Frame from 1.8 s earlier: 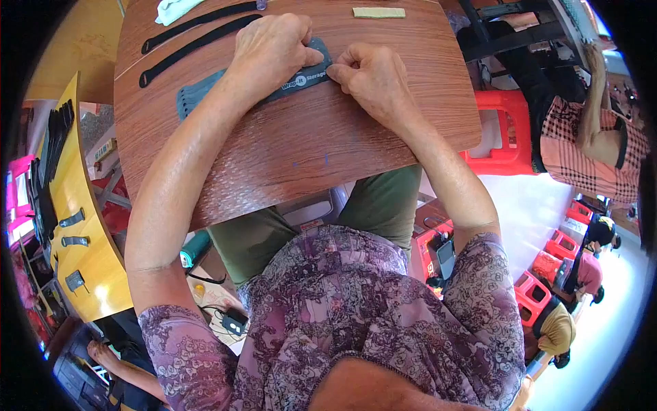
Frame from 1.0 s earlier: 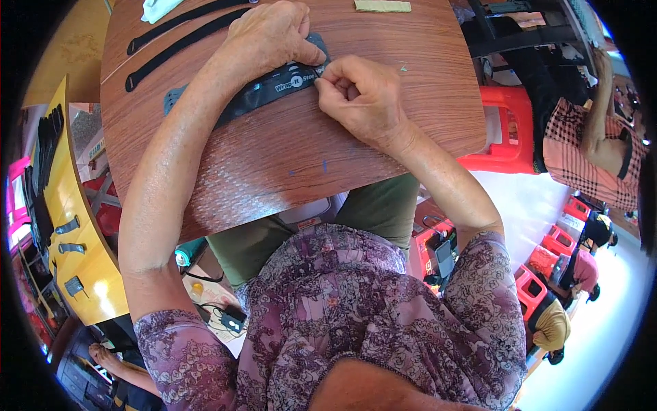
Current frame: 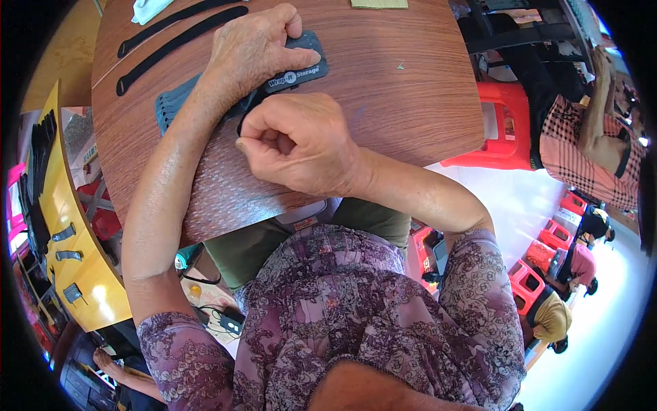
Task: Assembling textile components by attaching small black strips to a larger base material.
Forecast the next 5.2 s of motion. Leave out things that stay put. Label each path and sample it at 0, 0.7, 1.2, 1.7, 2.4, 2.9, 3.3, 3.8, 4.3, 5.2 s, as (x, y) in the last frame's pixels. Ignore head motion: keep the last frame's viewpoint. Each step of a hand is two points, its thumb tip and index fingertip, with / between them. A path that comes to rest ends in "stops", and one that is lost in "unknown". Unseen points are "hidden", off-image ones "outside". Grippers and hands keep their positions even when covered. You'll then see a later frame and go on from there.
dark Wrap-It strap with white logo: (244, 109) (252, 100) (250, 101) (250, 102) (249, 104) (244, 102) (230, 112) stops
left hand: (308, 59)/(285, 34) (305, 54)/(286, 34) (304, 52)/(284, 41) (302, 51)/(284, 35) (300, 49)/(284, 34) (234, 111)/(215, 69) (328, 157)/(303, 88) (322, 150)/(300, 86) (246, 155)/(204, 99) (201, 176)/(180, 155)
right hand: (245, 142)/(255, 141) (330, 72)/(337, 77) (330, 72)/(337, 77) (330, 71)/(336, 77) (333, 68)/(337, 73) (333, 65)/(335, 67) (329, 62)/(340, 68) (310, 92)/(305, 74) (234, 147)/(229, 85) (522, 410)/(540, 398)

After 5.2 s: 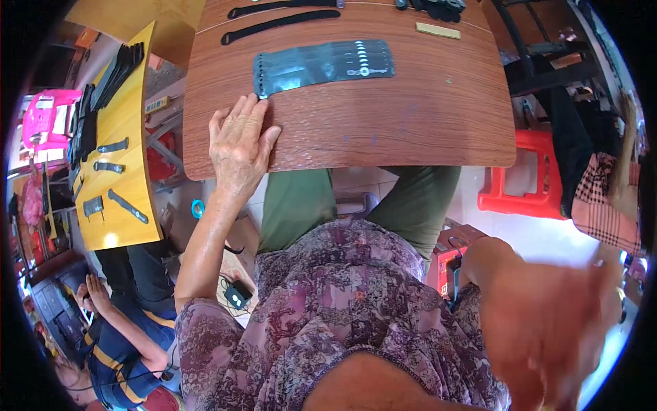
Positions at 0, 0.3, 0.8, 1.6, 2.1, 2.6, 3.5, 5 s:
left hand: (273, 129)/(263, 103) (248, 109)/(241, 91) (266, 98)/(261, 78) (263, 104)/(259, 82) (263, 101)/(259, 83) (263, 102)/(258, 81) (264, 103)/(259, 75) (235, 51)/(233, 37)
right hand: (536, 402)/(563, 371) (561, 352)/(578, 320) (532, 250)/(539, 212) (369, 121)/(374, 103) (371, 114)/(375, 100) unknown

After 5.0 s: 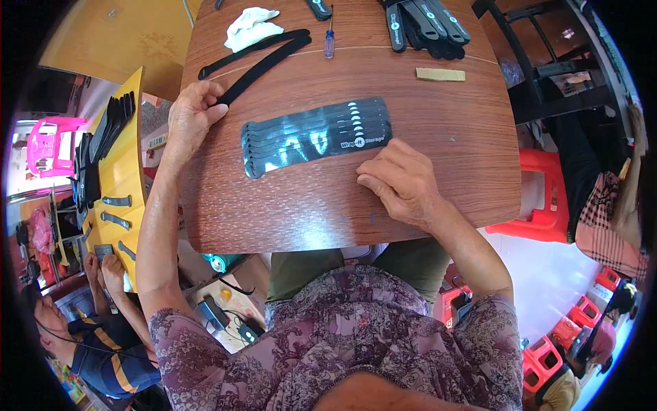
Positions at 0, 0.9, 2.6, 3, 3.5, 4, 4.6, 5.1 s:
dark Wrap-It strap with white logo: (259, 69) (267, 107) (281, 55) (291, 30) (476, 13) (367, 137) (332, 202) (319, 187)
black strap with slotted end: (253, 47) (253, 47) (283, 74) (289, 73) (289, 73) (289, 73) hidden hidden
left hand: (222, 109)/(218, 94) (243, 117)/(245, 110) (247, 89)/(263, 56) (248, 93)/(257, 66) (255, 83)/(263, 58) (234, 75)/(243, 61) (270, 201)/(273, 198) (259, 190)/(261, 191)
right hand: (363, 181)/(368, 174) (330, 114)/(324, 92) (308, 73)/(319, 47) (304, 41)/(311, 34) (541, 26)/(535, 21) (356, 145)/(369, 157) (318, 206)/(321, 206) (282, 184)/(291, 185)

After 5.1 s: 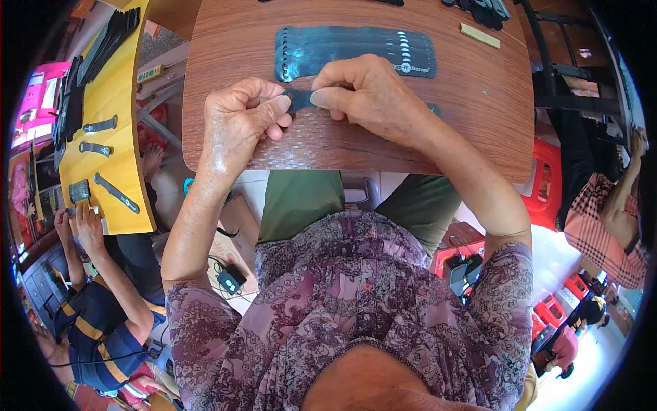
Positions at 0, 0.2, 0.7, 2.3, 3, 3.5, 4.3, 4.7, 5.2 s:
dark Wrap-It strap with white logo: (359, 103) (356, 93) (352, 85) stops
left hand: (286, 98)/(287, 101) (276, 90)/(276, 86) (274, 93)/(270, 79) (277, 94)/(272, 80) (278, 96)/(272, 79) (278, 96)/(272, 79) (278, 97)/(272, 80) (277, 97)/(270, 79) (282, 100)/(291, 73)
right hand: (317, 93)/(324, 99) (315, 87)/(324, 93) (315, 73)/(330, 81) (306, 70)/(322, 75) stops

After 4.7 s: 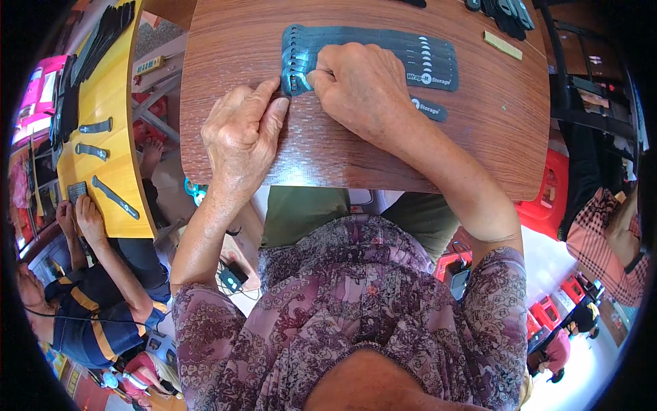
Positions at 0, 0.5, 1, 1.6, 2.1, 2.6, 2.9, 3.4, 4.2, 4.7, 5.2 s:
dark Wrap-It strap with white logo: (365, 95) (365, 95) (369, 94) (368, 80) (372, 83) (374, 85) (373, 85) (372, 86) (371, 86) (372, 84) (375, 80)
left hand: (283, 104)/(275, 83) (289, 107)/(299, 78) (285, 110)/(297, 82) (283, 108)/(294, 79) (282, 111)/(290, 80) (278, 111)/(287, 80) (279, 111)/(288, 81) (279, 113)/(289, 81) (282, 113)/(289, 82) (285, 111)/(294, 81) (286, 106)/(295, 79)
right hand: (319, 73)/(333, 79) (318, 74)/(334, 81) (318, 79)/(339, 85) (441, 86)/(439, 86) (452, 88)/(448, 87) (455, 92)/(464, 61) (456, 94)/(462, 67) (452, 89)/(458, 65) (451, 89)/(459, 64) (450, 86)/(459, 63) (456, 86)/(460, 67)

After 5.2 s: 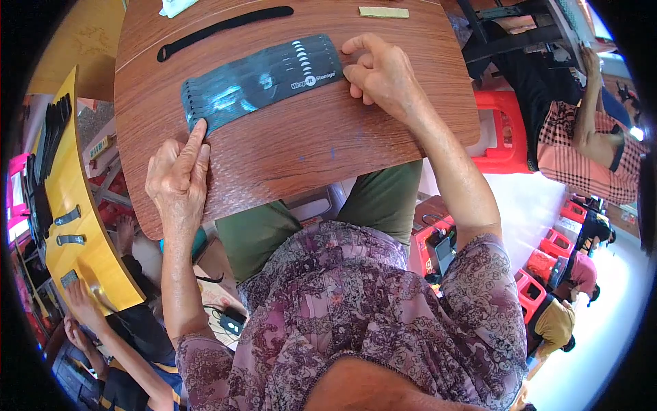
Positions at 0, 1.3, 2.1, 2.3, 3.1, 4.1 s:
small tan wooden block: (384, 12) (384, 12) (380, 13) (386, 13) (328, 62) (388, 37)
left hand: (204, 149)/(202, 124) (322, 62)/(304, 51) (326, 126)/(330, 115) (313, 133)/(317, 119) (306, 135)/(310, 117) (307, 128)/(309, 118)
right hand: (347, 69)/(346, 51) (339, 74)/(344, 77) (380, 18)/(381, 9) (386, 17)/(391, 15) (324, 51)/(337, 63) (380, 33)/(395, 39)

